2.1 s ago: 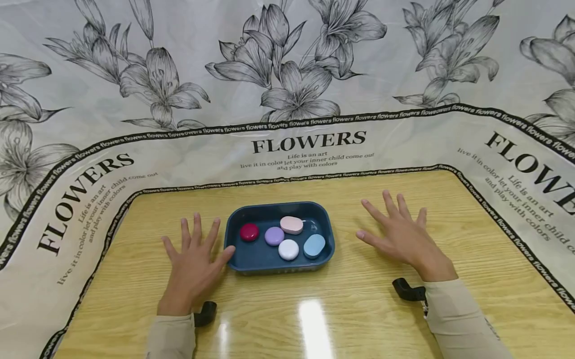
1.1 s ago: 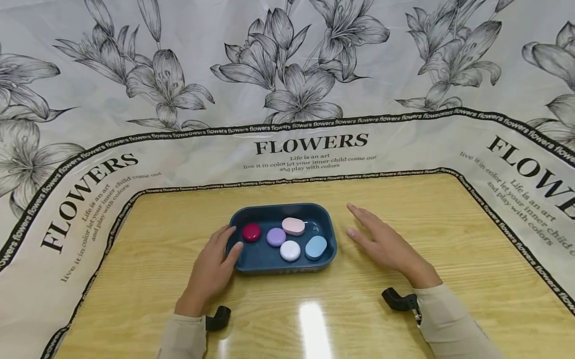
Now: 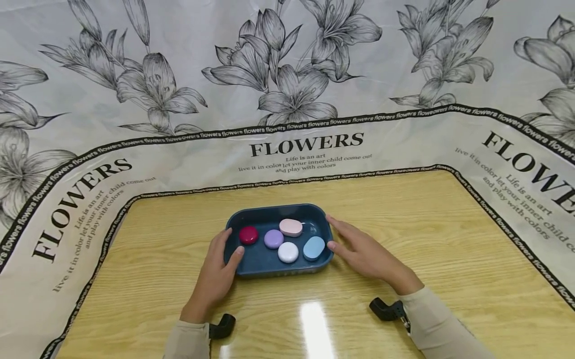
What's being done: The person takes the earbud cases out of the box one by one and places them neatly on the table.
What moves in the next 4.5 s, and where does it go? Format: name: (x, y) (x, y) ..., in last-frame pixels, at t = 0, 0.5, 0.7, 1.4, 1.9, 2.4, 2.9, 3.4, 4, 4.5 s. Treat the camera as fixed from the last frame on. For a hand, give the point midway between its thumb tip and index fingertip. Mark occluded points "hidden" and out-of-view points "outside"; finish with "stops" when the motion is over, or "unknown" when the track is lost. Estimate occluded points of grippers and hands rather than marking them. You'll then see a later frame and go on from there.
right hand: (337, 228) (337, 229) (337, 229) (338, 228) (337, 228) (333, 225) (324, 215) (309, 221) (303, 221) (300, 224)

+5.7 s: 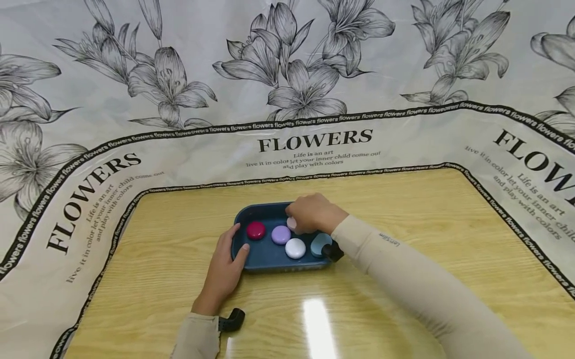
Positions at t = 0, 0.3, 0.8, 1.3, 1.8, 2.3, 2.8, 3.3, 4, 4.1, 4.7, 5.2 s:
pale pink oval earbud case: (295, 223) (295, 224) (295, 224) (296, 223) (297, 220) (296, 216) (299, 212) (303, 212) (308, 209) (310, 209) (323, 207) (335, 204)
right hand: (302, 224) (299, 223) (299, 223) (301, 222) (305, 222) (304, 218) (304, 213) (307, 211) (313, 206) (314, 206) (329, 204) (341, 201)

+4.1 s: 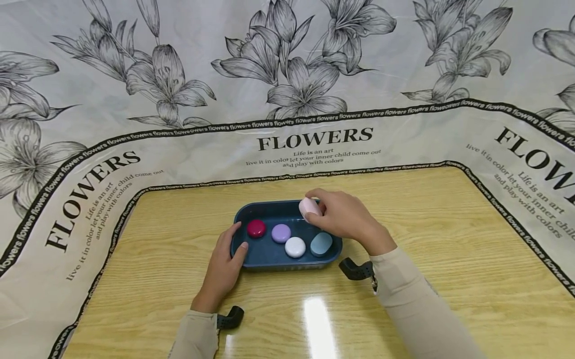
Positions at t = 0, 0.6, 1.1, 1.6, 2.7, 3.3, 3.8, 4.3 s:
pale pink oval earbud case: (309, 208) (323, 206) (335, 203) (349, 199) (375, 201) (387, 204) (388, 208) (389, 211)
right hand: (314, 205) (328, 203) (341, 200) (357, 194) (383, 198) (396, 204) (398, 206) (400, 208)

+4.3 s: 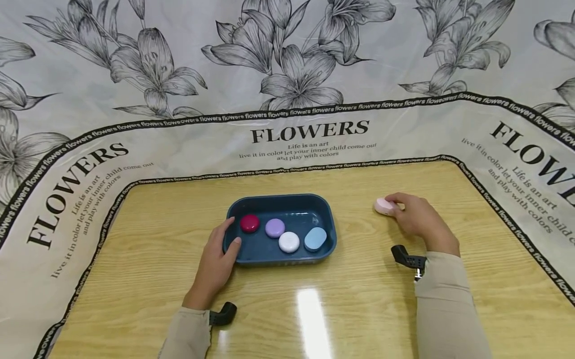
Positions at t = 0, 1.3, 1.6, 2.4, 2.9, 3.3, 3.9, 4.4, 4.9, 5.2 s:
right hand: (395, 203) (401, 204) (400, 204) (402, 196) (397, 186) (377, 188) (354, 196) (344, 201) (330, 204) (327, 205)

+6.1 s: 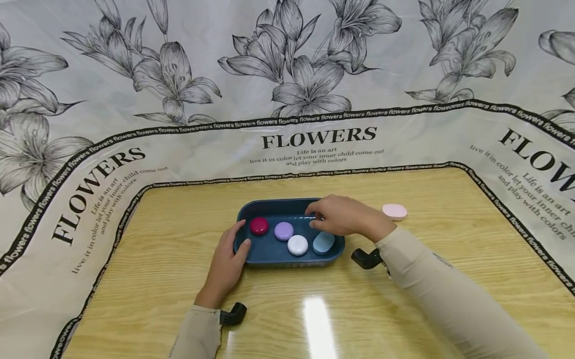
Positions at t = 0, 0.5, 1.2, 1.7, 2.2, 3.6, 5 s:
crimson round earbud case: (259, 226) (259, 226) (259, 226) (259, 226) (259, 226) (258, 227) (266, 213)
right hand: (316, 219) (307, 218) (284, 217) (275, 220) (269, 223) (265, 226) (269, 214)

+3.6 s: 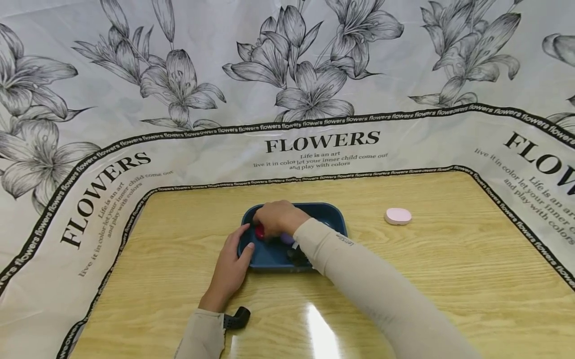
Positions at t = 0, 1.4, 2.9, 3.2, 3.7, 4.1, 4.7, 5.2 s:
crimson round earbud case: (261, 230) (269, 216) (286, 208) (293, 209) (304, 207) (314, 202) (330, 198) (339, 200)
right hand: (268, 230) (273, 217) (291, 208) (298, 208) (309, 206) (319, 201) (335, 197) (345, 199)

